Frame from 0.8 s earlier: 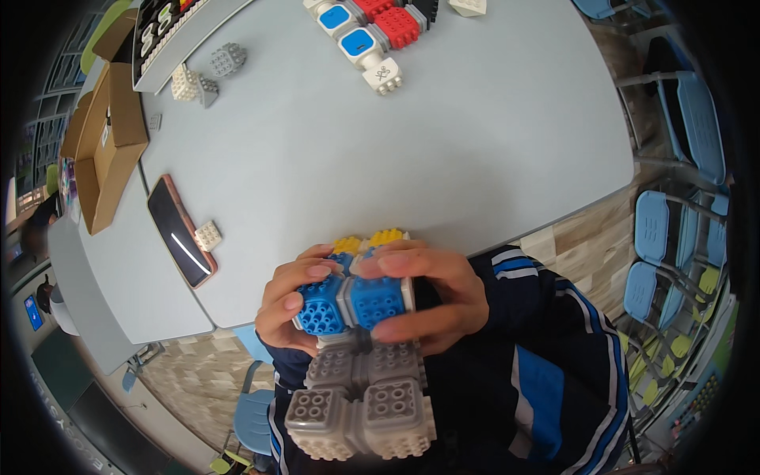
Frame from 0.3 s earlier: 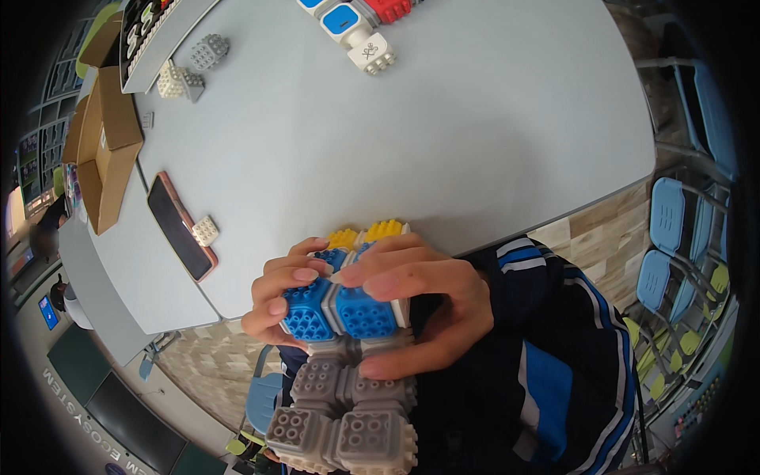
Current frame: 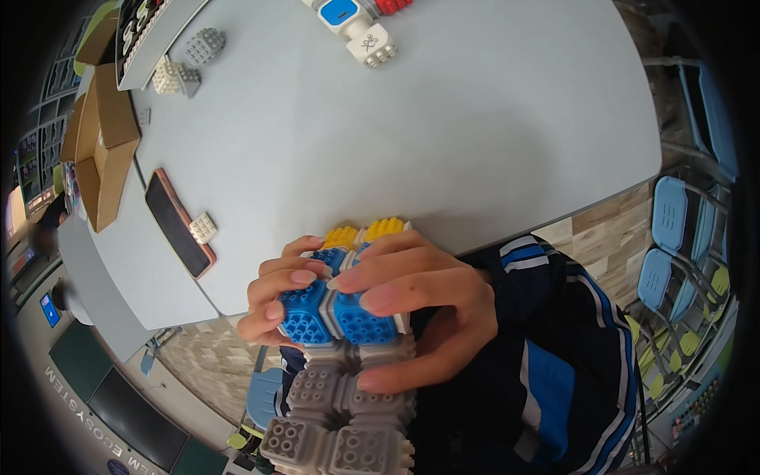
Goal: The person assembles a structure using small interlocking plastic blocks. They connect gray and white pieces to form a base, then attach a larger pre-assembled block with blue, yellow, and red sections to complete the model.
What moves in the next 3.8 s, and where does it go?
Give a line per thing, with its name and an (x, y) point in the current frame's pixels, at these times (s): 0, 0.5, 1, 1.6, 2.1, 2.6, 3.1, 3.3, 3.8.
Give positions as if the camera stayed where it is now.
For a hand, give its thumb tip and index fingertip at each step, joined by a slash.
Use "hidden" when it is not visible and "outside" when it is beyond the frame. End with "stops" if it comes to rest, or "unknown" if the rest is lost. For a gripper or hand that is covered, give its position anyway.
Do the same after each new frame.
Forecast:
gray, white, blue and yellow block assembly: (346, 357) (348, 358) (353, 362) (350, 359) (352, 356) (355, 358) (348, 356) (347, 347) (344, 342)
left hand: (314, 360)/(266, 308) (318, 338)/(271, 309) (316, 333)/(272, 311) (320, 333)/(268, 308) (323, 338)/(268, 310) (334, 353)/(279, 314) (317, 342)/(262, 313) (302, 343)/(255, 306) (316, 349)/(255, 297)
right hand: (361, 370)/(368, 312) (361, 377)/(367, 390) (366, 378)/(376, 396) (365, 376)/(370, 389) (358, 363)/(353, 289) (372, 370)/(356, 286) (382, 365)/(337, 288) (381, 363)/(339, 278) (381, 357)/(348, 272)

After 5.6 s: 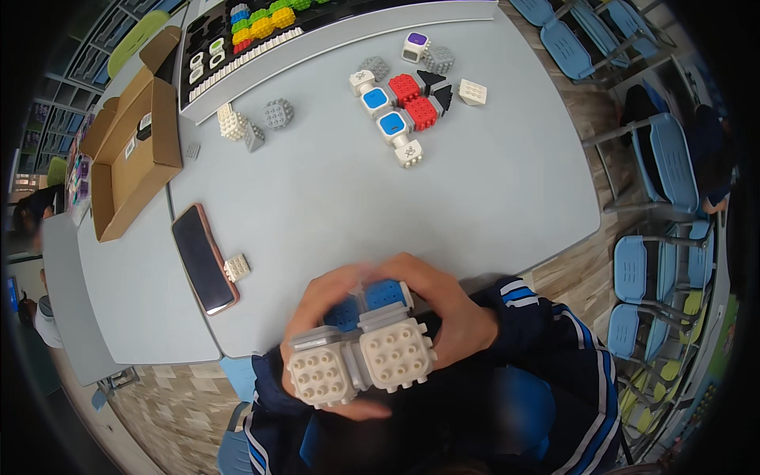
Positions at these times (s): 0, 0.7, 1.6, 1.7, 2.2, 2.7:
gray, white, blue and yellow block assembly: (359, 338) (321, 248) (317, 247) (313, 249) (268, 279) (259, 285)
red, black, white and blue block assembly: (403, 109) (379, 107) (382, 180) (382, 180) (386, 197) (380, 202)
left hand: (394, 393)/(365, 282) (265, 238)/(285, 192) (281, 246)/(280, 196) (272, 248)/(275, 201) (220, 268)/(217, 230) (257, 268)/(201, 218)
right hand: (395, 377)/(368, 283) (403, 131)/(409, 70) (401, 217)/(342, 113) (402, 219)/(341, 113) (410, 237)/(335, 128) (408, 246)/(326, 132)

